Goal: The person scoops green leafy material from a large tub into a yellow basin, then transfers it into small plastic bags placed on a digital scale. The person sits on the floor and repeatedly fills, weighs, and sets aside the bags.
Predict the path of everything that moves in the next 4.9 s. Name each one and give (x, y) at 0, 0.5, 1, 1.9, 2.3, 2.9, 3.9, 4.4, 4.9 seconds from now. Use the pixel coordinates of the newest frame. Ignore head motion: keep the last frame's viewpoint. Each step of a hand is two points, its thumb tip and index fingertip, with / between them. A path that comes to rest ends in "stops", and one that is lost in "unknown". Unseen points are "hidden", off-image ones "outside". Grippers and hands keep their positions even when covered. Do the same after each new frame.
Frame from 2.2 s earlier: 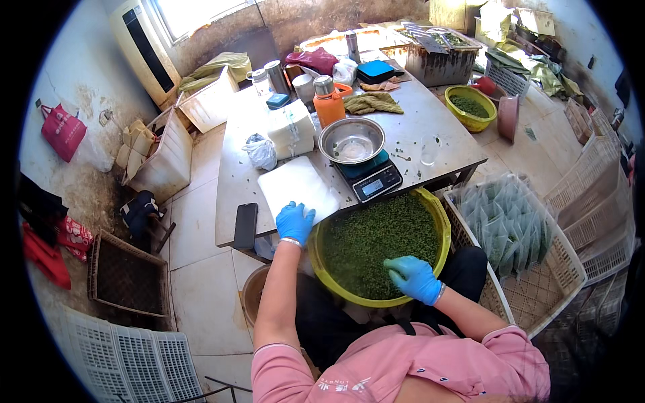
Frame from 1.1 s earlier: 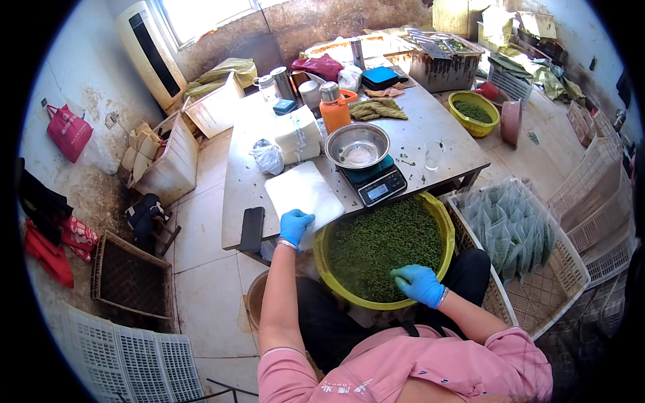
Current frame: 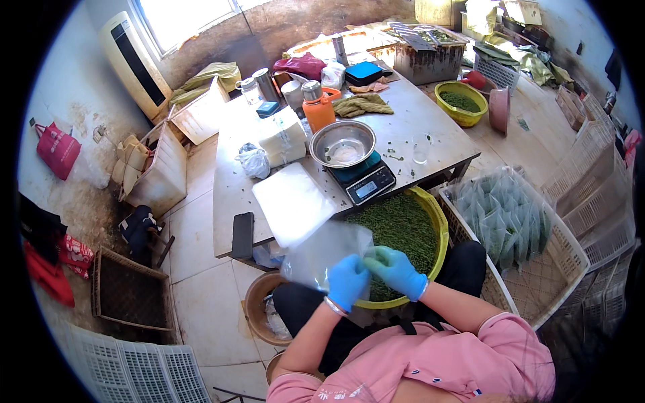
clear plastic bag: (324, 254) (352, 260) (351, 260) (358, 257) (349, 266) (329, 269) (336, 265) (343, 260) (348, 247)
left hand: (367, 263)/(357, 269) (363, 278)/(356, 285) (368, 281)/(363, 255) (366, 277)/(368, 248) (333, 284)/(338, 260) (311, 284)/(312, 263) (317, 277)/(320, 259) (323, 265)/(327, 251) (332, 240)/(338, 235)
right hand: (372, 264)/(367, 257) (388, 274)/(386, 273) (387, 267)/(390, 262) (388, 286)/(381, 278) (396, 231)/(401, 210) (377, 243)/(383, 219) (364, 236)/(368, 212) (387, 279)/(377, 250) (383, 256)/(374, 229)

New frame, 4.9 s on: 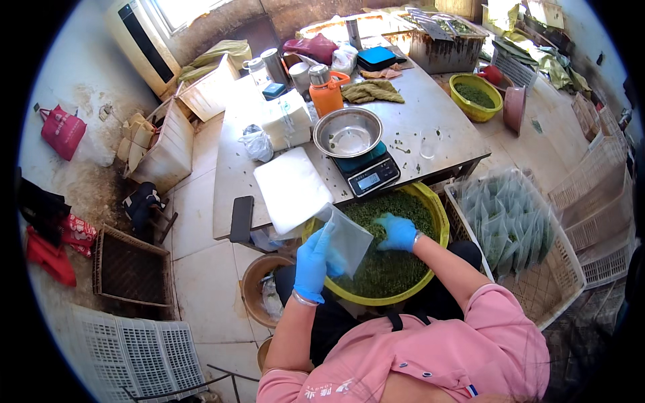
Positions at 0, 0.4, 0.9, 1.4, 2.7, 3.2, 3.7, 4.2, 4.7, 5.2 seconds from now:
clear plastic bag: (344, 242) (343, 237) (356, 232) (371, 220) (382, 234) (385, 239) (380, 236) (383, 232) (370, 222) (373, 225)
handful of green sprigs: (377, 232) (376, 234) (384, 232) (400, 190) (384, 201) (383, 208) (381, 221) hidden hidden hidden
left hand: (327, 234)/(335, 228) (328, 231)/(338, 225) (338, 224)/(346, 223) (360, 214)/(366, 217) (375, 214)/(384, 211) (378, 217)/(386, 213) (371, 222)/(381, 220) (372, 219)/(379, 213) (347, 206)/(350, 208) (363, 209)/(364, 191)
right hand: (381, 249)/(374, 220) (373, 253)/(375, 219) (378, 245)/(378, 227) (398, 203)/(389, 181) (394, 216)/(399, 192) (397, 222)/(392, 200) (393, 224)/(380, 207) (399, 216)/(396, 204) (382, 188)/(384, 188) (378, 190)/(381, 190)

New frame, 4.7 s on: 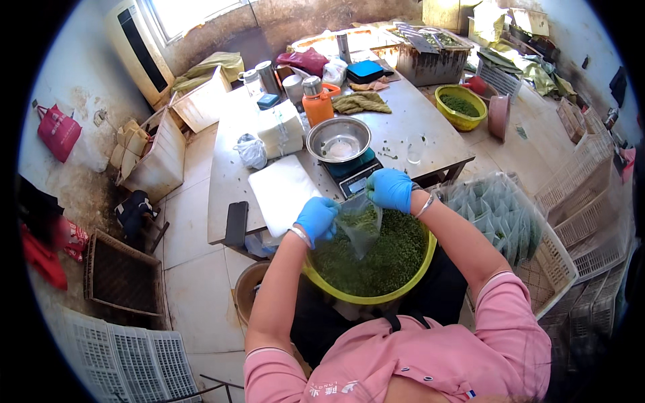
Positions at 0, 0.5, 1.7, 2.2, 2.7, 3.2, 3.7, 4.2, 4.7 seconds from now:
clear plastic bag: (360, 224) (363, 225) (357, 205) (330, 213) (331, 214) (351, 218) (350, 219) (360, 216) (361, 216)
handful of green sprigs: hidden hidden hidden hidden hidden (377, 233) (386, 210) (354, 185) (356, 193)
left hand: (338, 208)/(341, 211) (354, 208)/(354, 192) (344, 219)/(348, 213) (316, 214)/(315, 210) (318, 215)/(317, 211) (337, 223)/(338, 217) (341, 226)/(343, 221) (352, 222)/(352, 219) (352, 222)/(352, 219)
right hand: (370, 191)/(372, 191) (367, 193)/(370, 193) (381, 176)/(383, 177) (379, 260)/(398, 230) (375, 244)/(373, 215) (375, 252)/(372, 220) (385, 218)/(377, 203) (355, 196)/(348, 159) (354, 203)/(352, 165)

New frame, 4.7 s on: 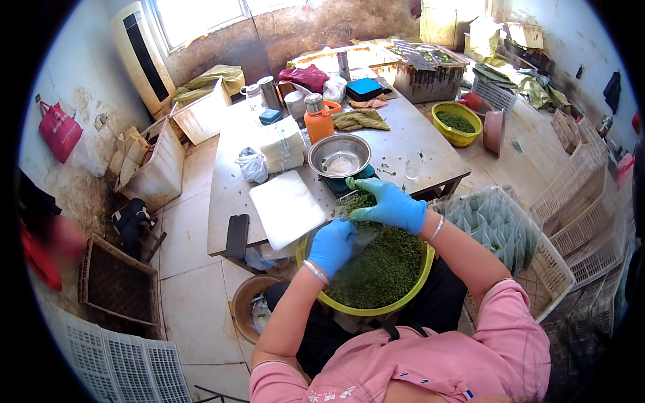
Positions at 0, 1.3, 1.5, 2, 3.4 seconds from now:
clear plastic bag: (360, 230) (367, 224) (355, 231) (356, 232) (352, 163)
handful of green sprigs: (357, 207) (367, 217) (354, 222) hidden hidden
left hand: (352, 236)/(352, 233) (356, 239)/(356, 237) (353, 239)/(353, 238) (341, 246)/(343, 224) (349, 248)/(350, 243)
right hand: (355, 217)/(352, 180) (373, 205)/(367, 194) (368, 224)/(351, 215) (355, 249)/(355, 247) (375, 255)/(377, 246)

